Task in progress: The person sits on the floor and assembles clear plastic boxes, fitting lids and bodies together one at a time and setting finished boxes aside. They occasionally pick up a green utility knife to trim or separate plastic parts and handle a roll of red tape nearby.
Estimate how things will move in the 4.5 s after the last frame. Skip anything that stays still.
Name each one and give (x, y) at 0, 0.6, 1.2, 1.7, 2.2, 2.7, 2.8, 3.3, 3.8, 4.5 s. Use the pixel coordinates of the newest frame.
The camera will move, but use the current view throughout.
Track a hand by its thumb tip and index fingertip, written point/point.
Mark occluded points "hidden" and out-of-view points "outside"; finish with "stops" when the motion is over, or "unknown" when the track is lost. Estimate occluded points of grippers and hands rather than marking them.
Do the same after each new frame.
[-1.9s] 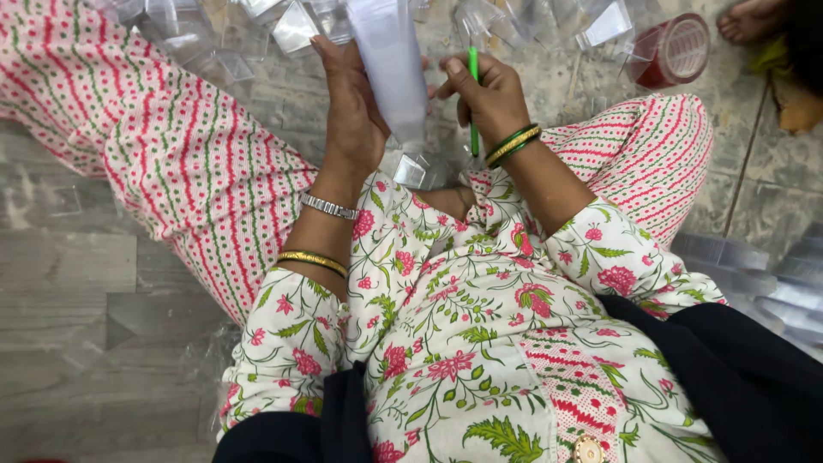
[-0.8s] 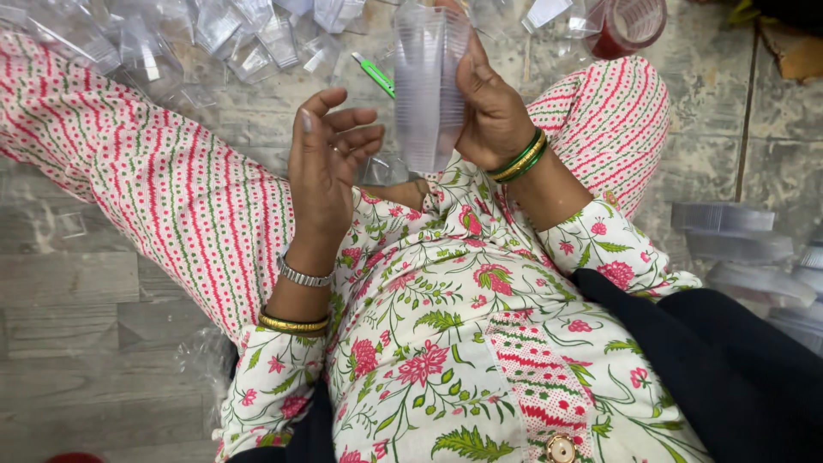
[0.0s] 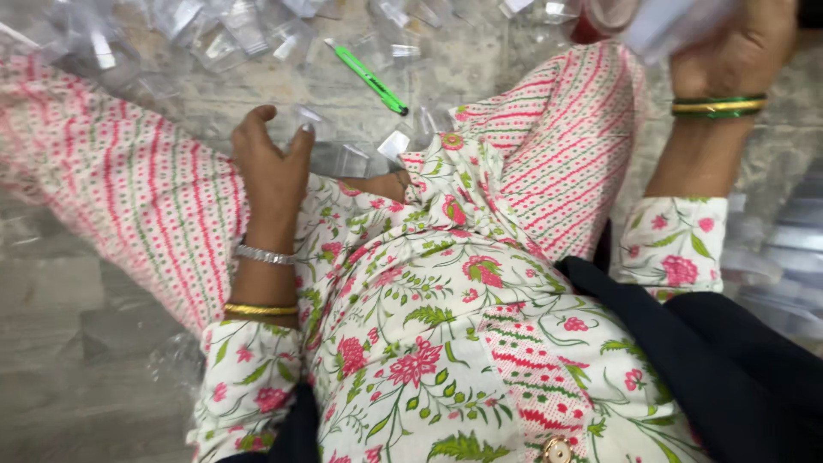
stack of clear plastic boxes: (682, 23) (556, 79) (558, 92) hidden hidden hidden hidden hidden hidden hidden
stack of clear plastic boxes: hidden (356, 98) (356, 98) (356, 98) (356, 98) (340, 79) (334, 71) (285, 48) (292, 57) (287, 62)
left hand: (302, 129)/(266, 107) (315, 157)/(286, 119) (333, 146)/(312, 114) (355, 170)/(345, 165) (327, 114)/(310, 93) (327, 115)/(317, 102) (330, 115)/(323, 99) (322, 101)/(335, 76) (329, 105)/(343, 76) (333, 106)/(346, 78)
right hand: outside (622, 47)/(560, 18) (625, 83)/(589, 49) (641, 156)/(652, 148) (681, 66)/(680, 47) (372, 82)/(364, 61) (386, 78)/(381, 65) (398, 80)/(394, 70) (410, 87)/(412, 71) (414, 86)/(426, 66)

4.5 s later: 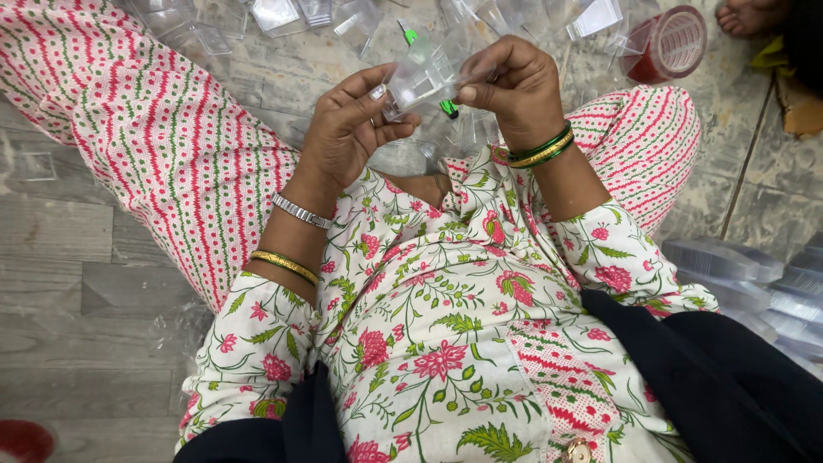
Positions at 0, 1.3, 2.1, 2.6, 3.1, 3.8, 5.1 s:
stack of clear plastic boxes: (422, 77) (436, 70) (439, 101) (421, 109) (407, 120) (330, 56) (368, 81)
left hand: (379, 96)/(396, 70) (373, 94)/(380, 69) (362, 111)/(364, 72) (403, 130)/(392, 78) (401, 111)/(390, 101) (357, 49)/(355, 55) (417, 86)/(422, 89)
right hand: (464, 94)/(480, 77) (435, 107)/(431, 90) unknown

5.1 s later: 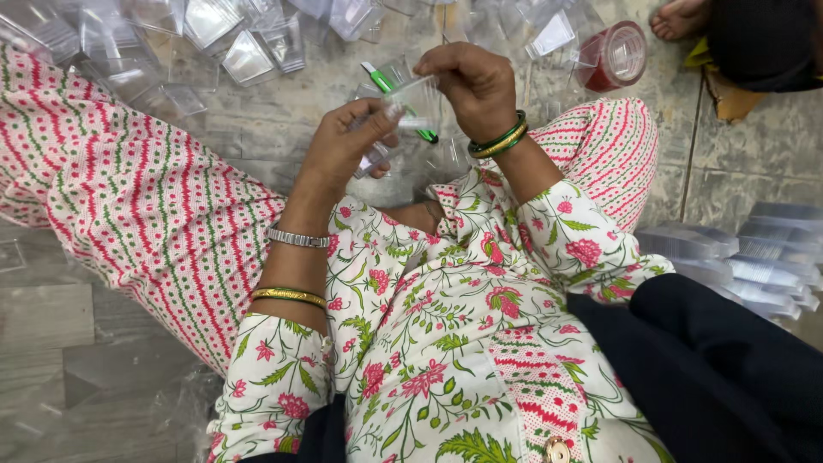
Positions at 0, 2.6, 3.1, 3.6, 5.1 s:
stack of clear plastic boxes: (375, 139) (308, 117) (305, 109) (310, 108) (380, 142)
left hand: (390, 115)/(393, 115) (272, 73)/(300, 70) (255, 72)/(285, 61) (261, 68)/(290, 62) (399, 145)/(384, 91)
right hand: (440, 77)/(430, 71) outside/(436, 8) (377, 107)/(381, 100) (446, 38)/(445, 36) (379, 115)/(366, 98)

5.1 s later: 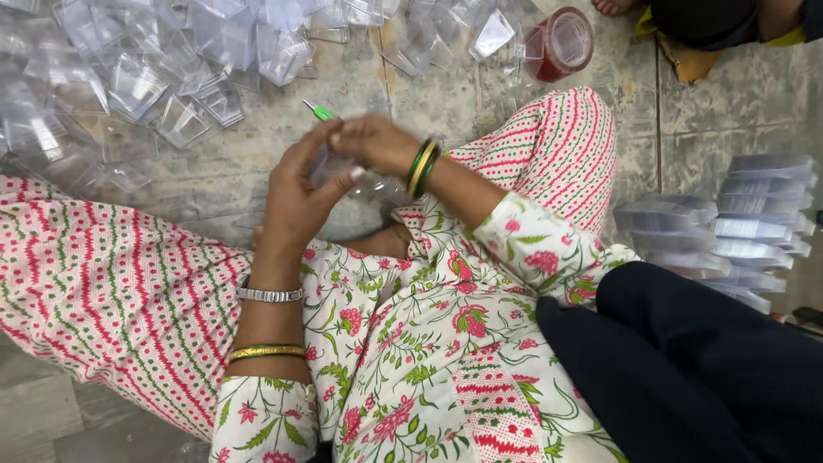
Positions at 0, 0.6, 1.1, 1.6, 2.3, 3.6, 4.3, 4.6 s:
stack of clear plastic boxes: (334, 170) (333, 167) (289, 152) (286, 165) (344, 179) (312, 152) (339, 156) (319, 156)
left hand: (354, 169)/(329, 119) (345, 151)/(316, 119) (274, 112)/(274, 118) (271, 121)/(268, 127) (349, 156)/(342, 140) (236, 117)/(303, 98) (251, 118)/(338, 98) (258, 117)/(301, 97)
right hand: (333, 139)/(318, 124) (358, 124)/(356, 123) (333, 91)/(325, 76) (449, 57)/(452, 36) (369, 128)/(354, 117) (330, 53)/(335, 58) unknown

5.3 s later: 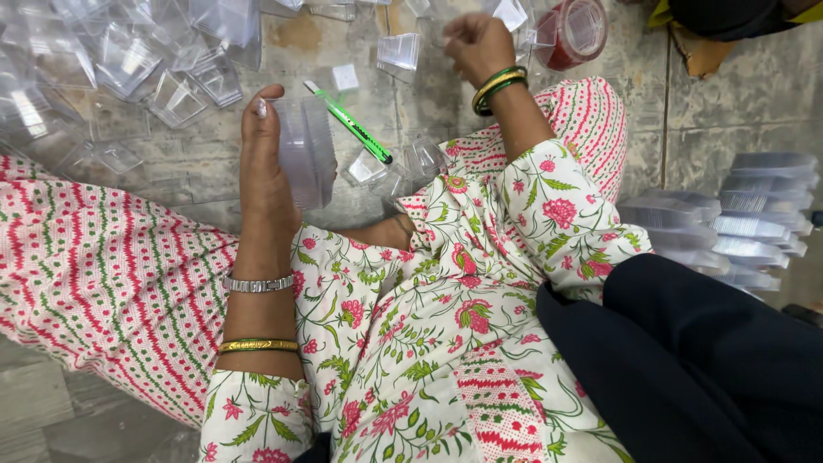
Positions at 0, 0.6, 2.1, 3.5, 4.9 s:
stack of clear plastic boxes: (306, 152) (224, 131) (306, 157) (350, 139) (372, 112)
left hand: (258, 105)/(281, 88) (177, 126)/(161, 106) (275, 110)/(283, 100) (266, 142)/(282, 92) (362, 186)/(323, 122)
right hand: (444, 38)/(445, 28) (314, 104)/(289, 64) (399, 44)/(406, 57) (358, 116)/(366, 49) (417, 104)/(384, 36)

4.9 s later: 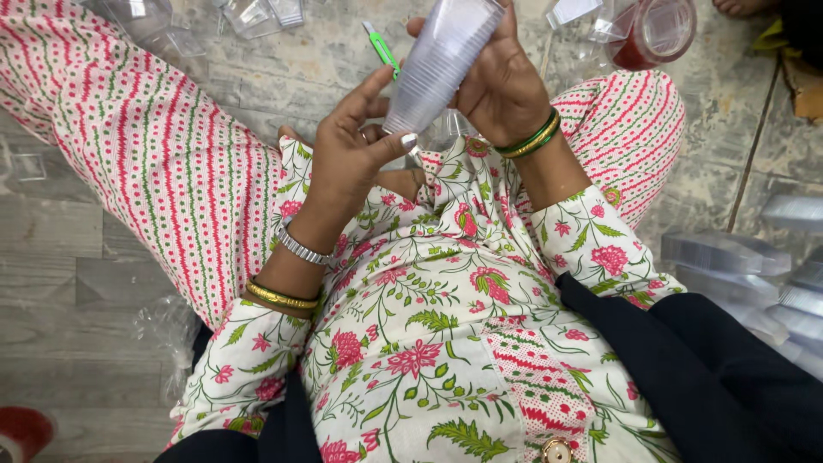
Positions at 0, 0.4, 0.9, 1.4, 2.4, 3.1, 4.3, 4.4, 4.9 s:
stack of clear plastic boxes: (440, 64) (426, 59) (420, 61) (420, 50) (447, 46) (493, 18) (470, 39) (472, 40) (474, 73)
left hand: (411, 140)/(391, 68) (394, 132)/(392, 79) (375, 122)/(394, 99) (381, 121)/(380, 78) (418, 131)/(353, 50) (414, 136)/(387, 65) (431, 128)/(404, 62) (435, 130)/(409, 65) (447, 160)/(415, 69)
right hand: (486, 61)/outside (453, 79)/outside (451, 69)/(459, 6) (465, 48)/outside (455, 101)/outside (493, 70)/outside (473, 96)/outside (479, 88)/outside (482, 119)/outside

